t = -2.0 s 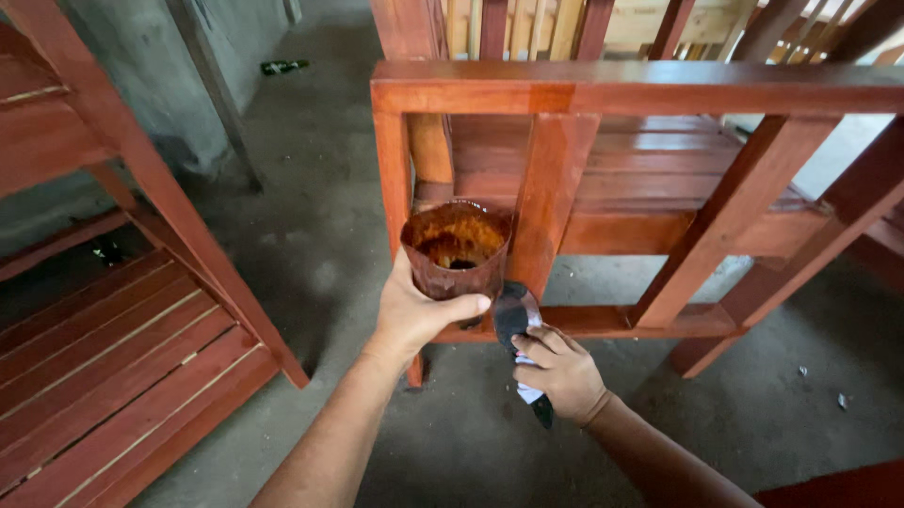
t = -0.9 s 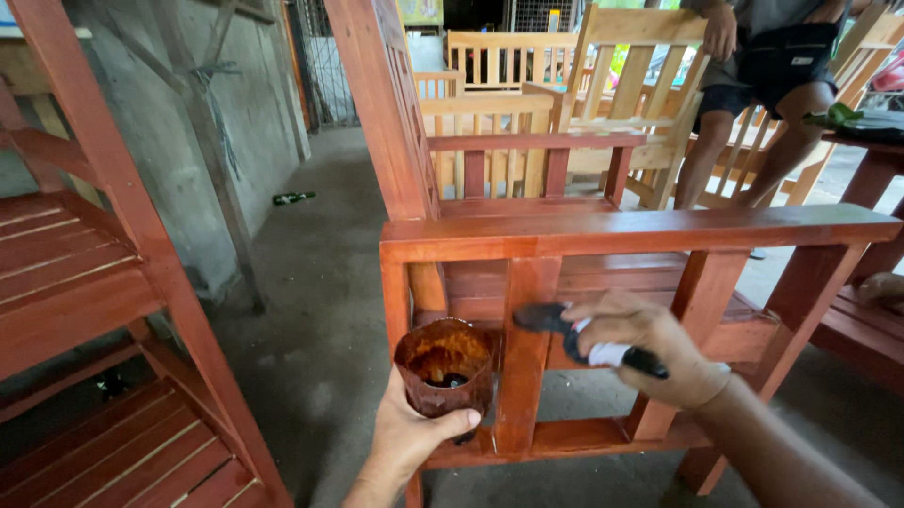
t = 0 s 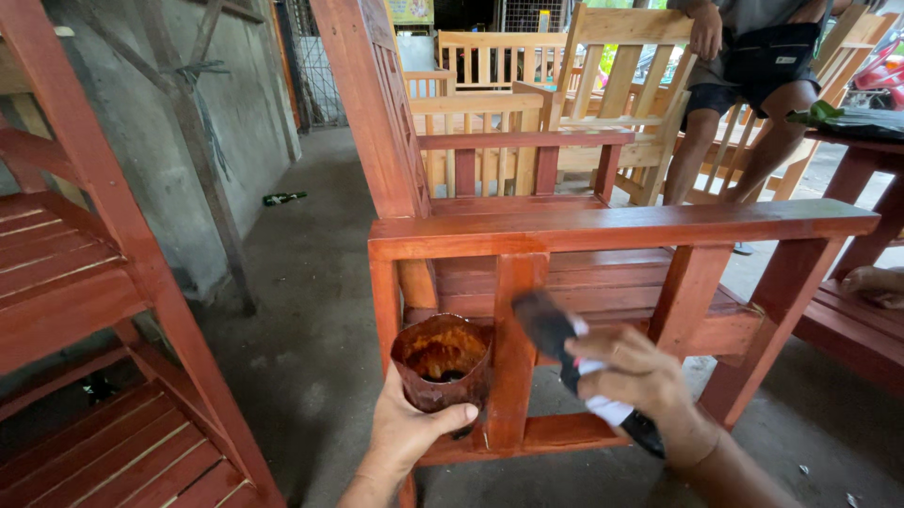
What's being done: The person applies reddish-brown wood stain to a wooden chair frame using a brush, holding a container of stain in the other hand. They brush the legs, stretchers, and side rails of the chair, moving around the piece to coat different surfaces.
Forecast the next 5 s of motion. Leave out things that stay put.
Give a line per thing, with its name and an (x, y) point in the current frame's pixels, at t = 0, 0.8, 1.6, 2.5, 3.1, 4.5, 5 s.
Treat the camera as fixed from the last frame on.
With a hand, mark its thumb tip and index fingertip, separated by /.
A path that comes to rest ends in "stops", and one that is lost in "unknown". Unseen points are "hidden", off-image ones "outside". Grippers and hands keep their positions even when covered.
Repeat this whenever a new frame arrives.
brown cut plastic stain container: (444, 364) (446, 349) (444, 357) (424, 386) (354, 399) (327, 395) (322, 400)
black paintbrush with white wrap: (583, 371) (571, 317) (558, 408) (467, 481) (427, 437) (422, 453) (454, 455)
left hand: (470, 408)/(430, 347) (474, 391)/(435, 332) (471, 398)/(435, 341) (452, 435)/(414, 369) (383, 447)/(350, 381) (354, 441)/(323, 384) (350, 445)/(319, 387)
right hand: (586, 395)/(588, 388) (572, 349)/(576, 339) (566, 438)/(563, 432) (473, 493)/(461, 476) (434, 451)/(430, 434) (429, 460)/(427, 441) (450, 477)/(443, 462)

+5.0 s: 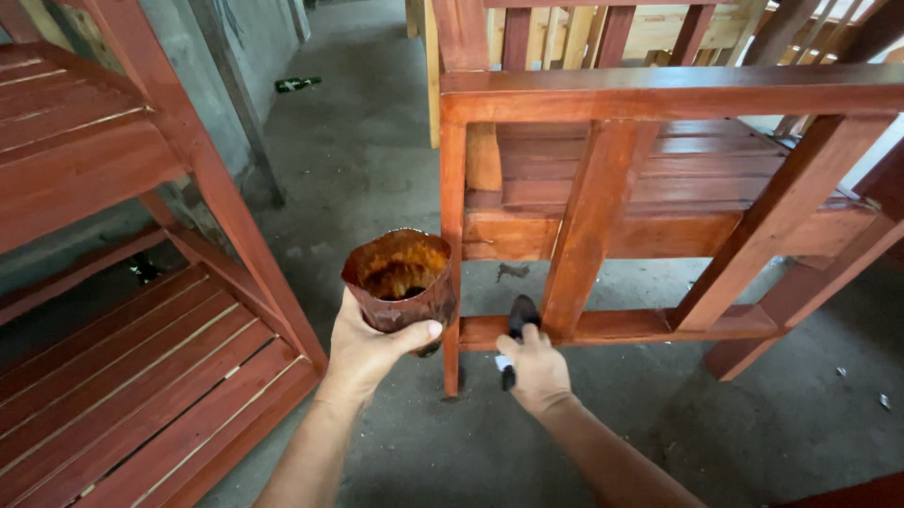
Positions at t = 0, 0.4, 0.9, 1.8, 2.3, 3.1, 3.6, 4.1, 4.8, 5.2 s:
brown cut plastic stain container: (400, 282) (402, 285) (394, 278) (486, 276) (578, 273) (622, 271) (612, 274) (595, 275) (563, 267) (542, 265)
black paintbrush with white wrap: (514, 343) (509, 344) (514, 327) (518, 380) (668, 362) (789, 359) (659, 313) (668, 338) (700, 335) (631, 340)
left hand: (435, 327)/(393, 270) (436, 329)/(394, 269) (428, 321)/(388, 265) (514, 323)/(475, 264) (607, 323)/(564, 255) (652, 320)/(607, 256) (643, 323)/(598, 257) (626, 322)/(581, 256) (594, 312)/(552, 253) (574, 313)/(529, 254)
right hand: (510, 362)/(504, 349) (504, 362)/(497, 346) (510, 340)/(508, 322) (522, 398)/(519, 388) (672, 376)/(673, 365) (786, 366)/(790, 358) (655, 329)/(649, 312) (663, 356)/(656, 336) (692, 342)/(699, 329) (619, 348)/(626, 339)

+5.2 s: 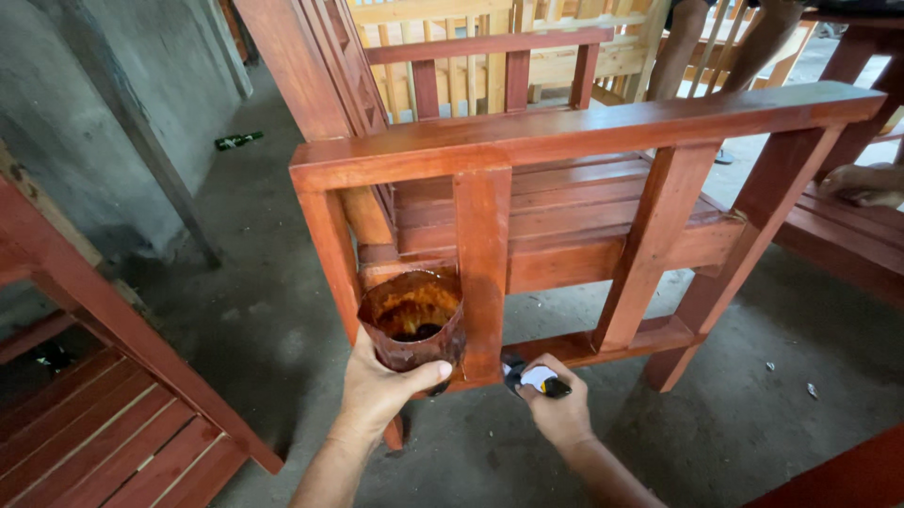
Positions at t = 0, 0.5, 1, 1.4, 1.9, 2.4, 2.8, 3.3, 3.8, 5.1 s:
brown cut plastic stain container: (412, 320) (388, 310) (378, 300) (387, 295) (446, 333) (522, 332) (565, 320) (606, 284) (597, 280) (586, 289)
black paintbrush with white wrap: (533, 377) (496, 392) (504, 268) (530, 257) (577, 302) (565, 341) (633, 322) (731, 253) (743, 211) (675, 403)
left hand: (443, 366)/(404, 309) (419, 358)/(379, 300) (408, 348)/(369, 286) (416, 341)/(375, 277) (476, 384)/(425, 308) (552, 394)/(503, 292) (599, 374)/(560, 283) (630, 332)/(579, 253) (623, 322)/(569, 253) (612, 333)/(567, 271)
right hand: (522, 386)/(528, 377) (514, 401)/(496, 398) (530, 288)/(505, 278) (540, 294)/(535, 282) (589, 332)/(569, 315) (587, 357)/(559, 351) (660, 341)/(634, 330) (745, 275)/(769, 249) (758, 224)/(760, 214) (682, 399)/(683, 402)

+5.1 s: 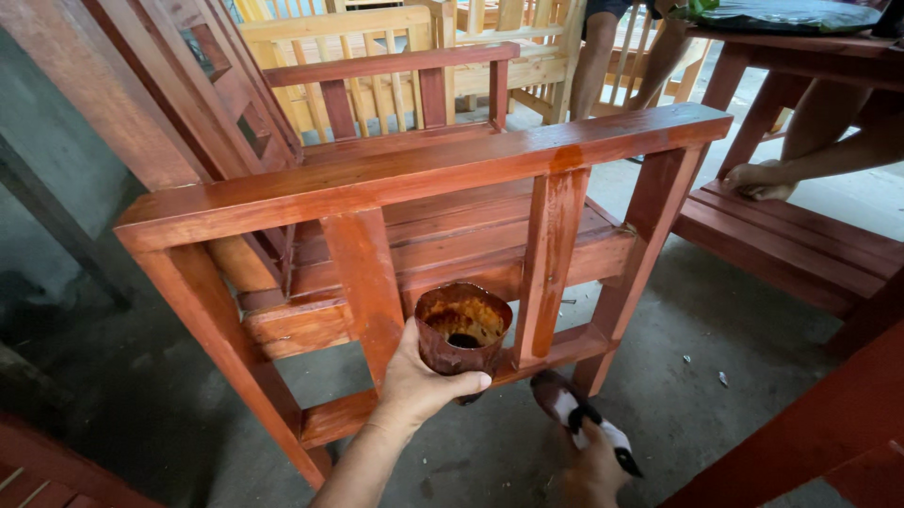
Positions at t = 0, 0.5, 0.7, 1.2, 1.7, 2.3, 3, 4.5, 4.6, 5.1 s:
brown cut plastic stain container: (463, 330) (447, 339) (445, 340) (449, 339) (444, 340) (444, 337) (448, 338) (446, 292) stops
black paintbrush with white wrap: (583, 419) (578, 342) (596, 282) (569, 361) (558, 391) (579, 325) (593, 342) (611, 215) (618, 231) (587, 293)
left hand: (486, 378)/(447, 311) (471, 390)/(431, 317) (470, 393)/(427, 315) (470, 390)/(434, 319) (463, 392)/(429, 324) (467, 388)/(429, 312) (471, 390)/(433, 312) (470, 344)/(428, 269) (470, 344)/(428, 268) (466, 334)/(430, 268)
right hand: (588, 415)/(591, 417) (583, 330)/(587, 331) (599, 269)/(598, 265) (576, 364)/(579, 354) (562, 389)/(560, 388) (580, 319)/(587, 321) (596, 346)/(601, 333) (610, 211)/(619, 203) (626, 230)/(629, 224) (587, 294)/(598, 291)

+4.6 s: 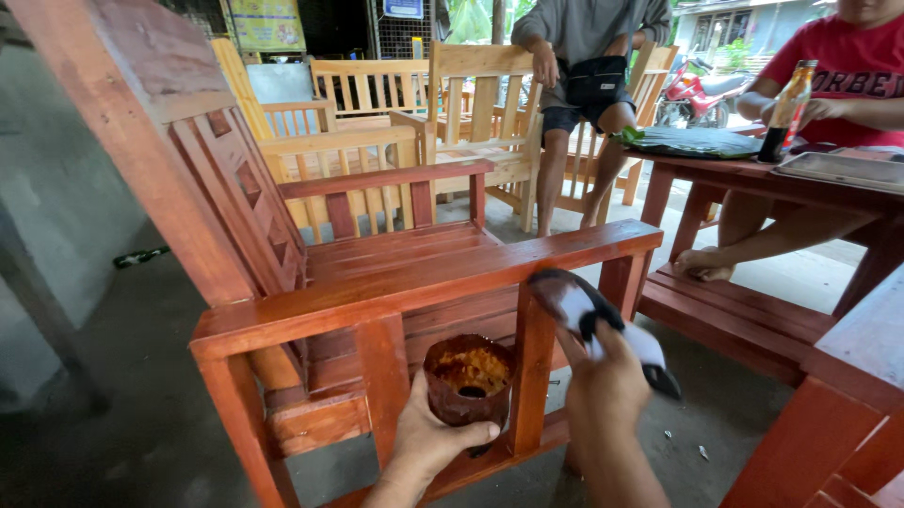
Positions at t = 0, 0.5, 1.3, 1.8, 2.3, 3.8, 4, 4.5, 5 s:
brown cut plastic stain container: (469, 382) (465, 377) (474, 382) (478, 402) (460, 408) (348, 447) (288, 470) outside (299, 469)
black paintbrush with white wrap: (603, 327) (582, 378) (603, 367) (582, 490) (583, 476) (425, 366) (342, 397) (162, 471) (357, 385)
left hand: (496, 428)/(451, 362) (489, 419)/(450, 361) (499, 426)/(454, 363) (502, 444)/(462, 383) (486, 450)/(444, 390) (371, 503)/(344, 416) outside/(289, 439) outside/(212, 461) outside/(299, 432)
right hand: (609, 327)/(610, 322) (583, 379)/(591, 375) (608, 377)/(610, 366) (583, 487)/(586, 487) (585, 473)/(584, 469) (413, 382)/(415, 366) (333, 415)/(331, 399) (156, 501)/(142, 483) (350, 401)/(359, 388)

